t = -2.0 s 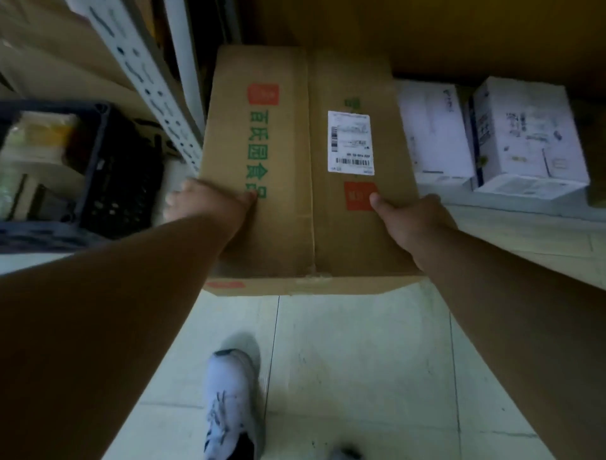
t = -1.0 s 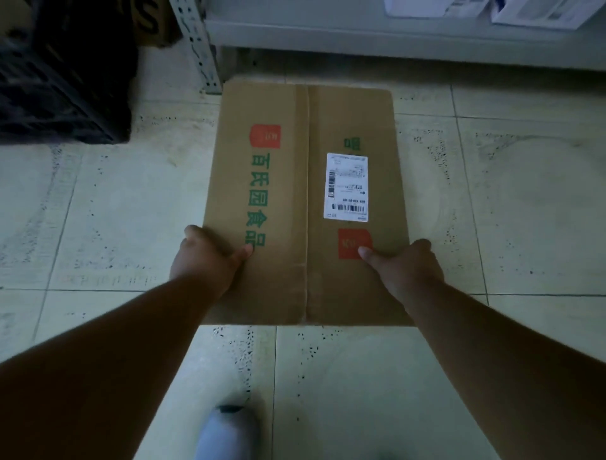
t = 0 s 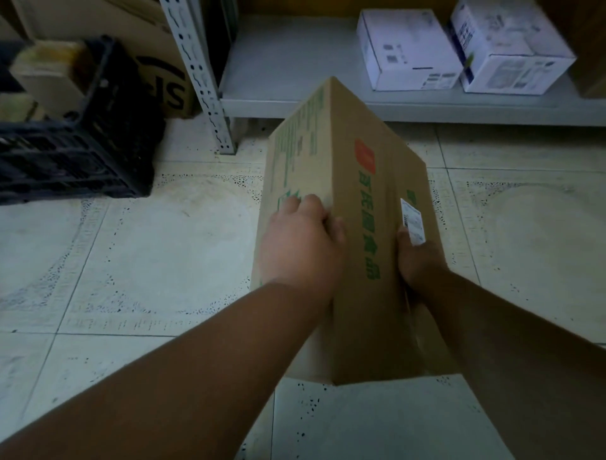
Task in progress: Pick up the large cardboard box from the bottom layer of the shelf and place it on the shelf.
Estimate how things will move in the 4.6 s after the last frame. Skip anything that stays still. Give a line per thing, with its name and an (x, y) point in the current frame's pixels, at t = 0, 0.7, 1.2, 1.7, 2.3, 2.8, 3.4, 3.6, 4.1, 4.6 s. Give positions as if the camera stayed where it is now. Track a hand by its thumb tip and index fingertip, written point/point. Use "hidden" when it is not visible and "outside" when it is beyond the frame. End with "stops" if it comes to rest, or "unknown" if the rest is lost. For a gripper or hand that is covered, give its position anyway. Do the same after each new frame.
large brown cardboard box with green lettering: (348, 232) (313, 248) (291, 248) (263, 230) (301, 252) (297, 234) (304, 201) (310, 194) (311, 130) (311, 167)
left hand: (332, 212)/(321, 220) (229, 249)/(223, 256) (274, 263)/(226, 251) (228, 240)/(189, 247) (254, 272)/(227, 256) (215, 240)/(181, 247) (209, 187)/(183, 168) (195, 176)/(179, 145) (155, 102)/(155, 122) (191, 190)/(189, 194)
right hand: (395, 225)/(414, 253) (334, 252)/(373, 237) (339, 245)/(359, 239) (270, 242)/(280, 212) (355, 271)/(382, 249) (382, 253)/(405, 265) (390, 205)/(428, 187) (419, 148)/(453, 130) (430, 112)/(450, 125) (425, 176)/(433, 173)

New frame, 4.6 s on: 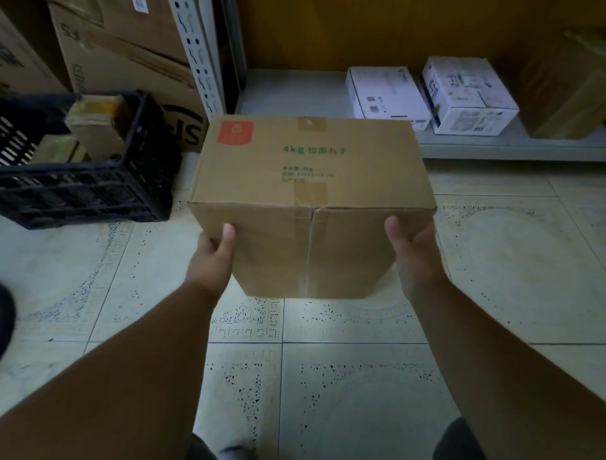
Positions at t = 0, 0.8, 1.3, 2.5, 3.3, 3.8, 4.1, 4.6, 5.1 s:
large brown cardboard box with green lettering: (312, 204) (318, 295) (320, 293) (319, 200) (314, 216) (303, 271) (302, 274) (307, 167) (304, 149)
left hand: (227, 221)/(220, 222) (278, 276)/(257, 276) (277, 317)/(258, 331) (221, 176)/(232, 187) (254, 244)/(249, 249) (240, 277)/(240, 273) (240, 290)/(244, 299) (210, 150)/(210, 151) (231, 122)/(231, 128)
right hand: (387, 213)/(399, 207) (371, 251)/(393, 248) (373, 316)/(393, 326) (423, 156)/(416, 183) (372, 234)/(381, 236) (359, 271)/(361, 267) (356, 291)/(363, 291) (362, 166)/(371, 164) (330, 142)/(353, 121)

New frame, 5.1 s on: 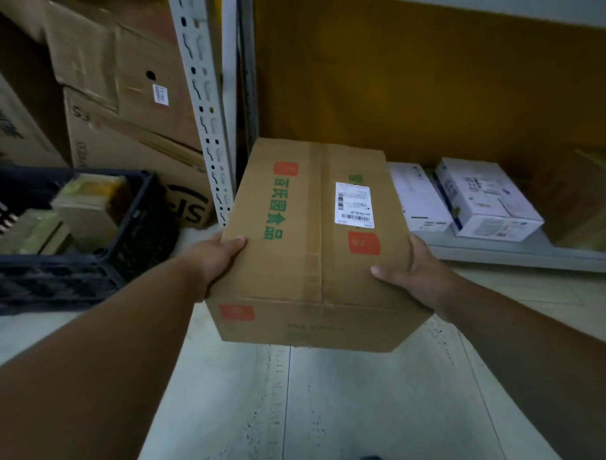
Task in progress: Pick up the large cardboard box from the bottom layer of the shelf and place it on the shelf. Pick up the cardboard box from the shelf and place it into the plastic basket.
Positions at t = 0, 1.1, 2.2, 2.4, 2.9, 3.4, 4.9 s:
large brown cardboard box with green lettering: (317, 242) (305, 184) (307, 175) (301, 172) stops
left hand: (246, 235)/(245, 236) (269, 203)/(266, 169) (256, 197)/(268, 164) (309, 197)/(317, 174) (419, 231)/(417, 217) (396, 223)/(388, 213) unknown
right hand: (366, 273)/(386, 240) (345, 207)/(361, 187) (351, 193)/(362, 180) (354, 193)/(359, 173) (434, 231)/(435, 229) (427, 214)/(448, 209) unknown

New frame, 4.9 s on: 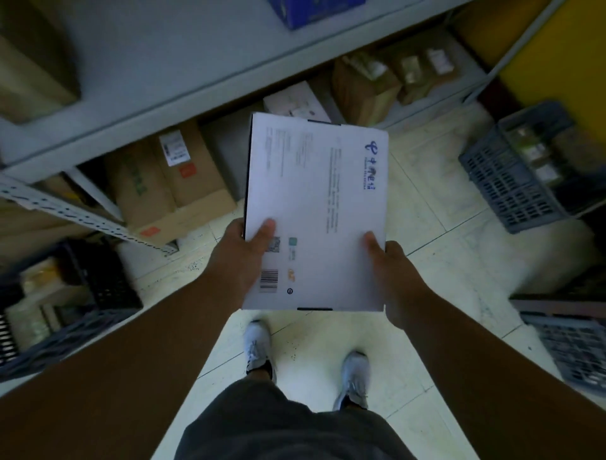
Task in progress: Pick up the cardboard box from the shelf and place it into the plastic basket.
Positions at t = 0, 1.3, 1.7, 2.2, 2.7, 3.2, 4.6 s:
flat white ZTE router box: (317, 213) (411, 148) (276, 185) (254, 133) (340, 176) (382, 167) (481, 13)
left hand: (272, 213)/(267, 224) (296, 200)/(278, 141) (236, 242)/(235, 199) (201, 214)/(227, 178) (214, 175)/(243, 189) (194, 125)/(233, 141) (379, 16)/(382, 68)
right hand: (370, 228)/(368, 245) (428, 229)/(445, 172) (347, 240)/(393, 174) (283, 193)/(328, 41) (517, 55)/(502, 38) (512, 169)/(488, 184) (525, 189)/(520, 185)

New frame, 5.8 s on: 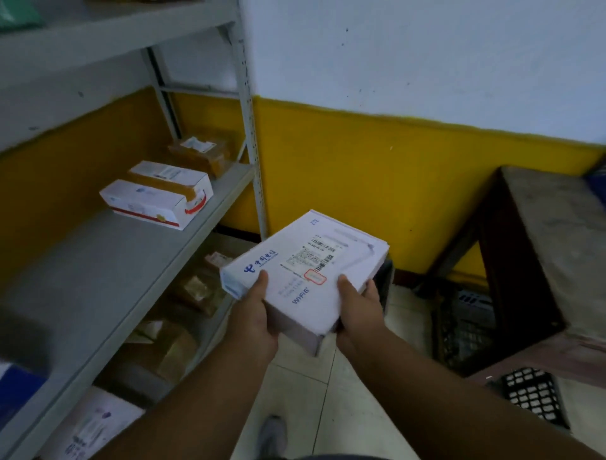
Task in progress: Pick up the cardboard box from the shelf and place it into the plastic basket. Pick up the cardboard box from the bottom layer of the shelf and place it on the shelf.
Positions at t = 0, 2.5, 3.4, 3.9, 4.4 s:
flat white ZTE router box: (308, 270) (320, 273) (315, 261) stops
left hand: (270, 271)/(270, 273) (320, 272)/(315, 273) (243, 220)/(244, 219) outside outside
right hand: (338, 277)/(356, 272) (326, 264)/(335, 264) (263, 204)/(267, 206) (87, 426)/(88, 412) outside/(87, 458)

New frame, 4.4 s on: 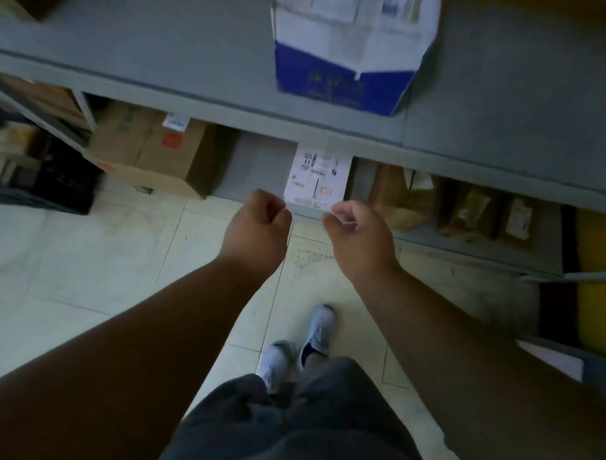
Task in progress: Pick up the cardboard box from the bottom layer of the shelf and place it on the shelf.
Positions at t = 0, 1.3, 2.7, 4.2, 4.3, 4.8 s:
white milk carton box with blue stripe: (318, 177) (305, 198) (345, 340) outside outside (72, 309)
left hand: (284, 204)/(285, 204) (286, 201)/(279, 213) outside/(187, 412) outside outside outside
right hand: (324, 210)/(329, 207) (328, 206)/(333, 216) outside/(468, 436) unknown

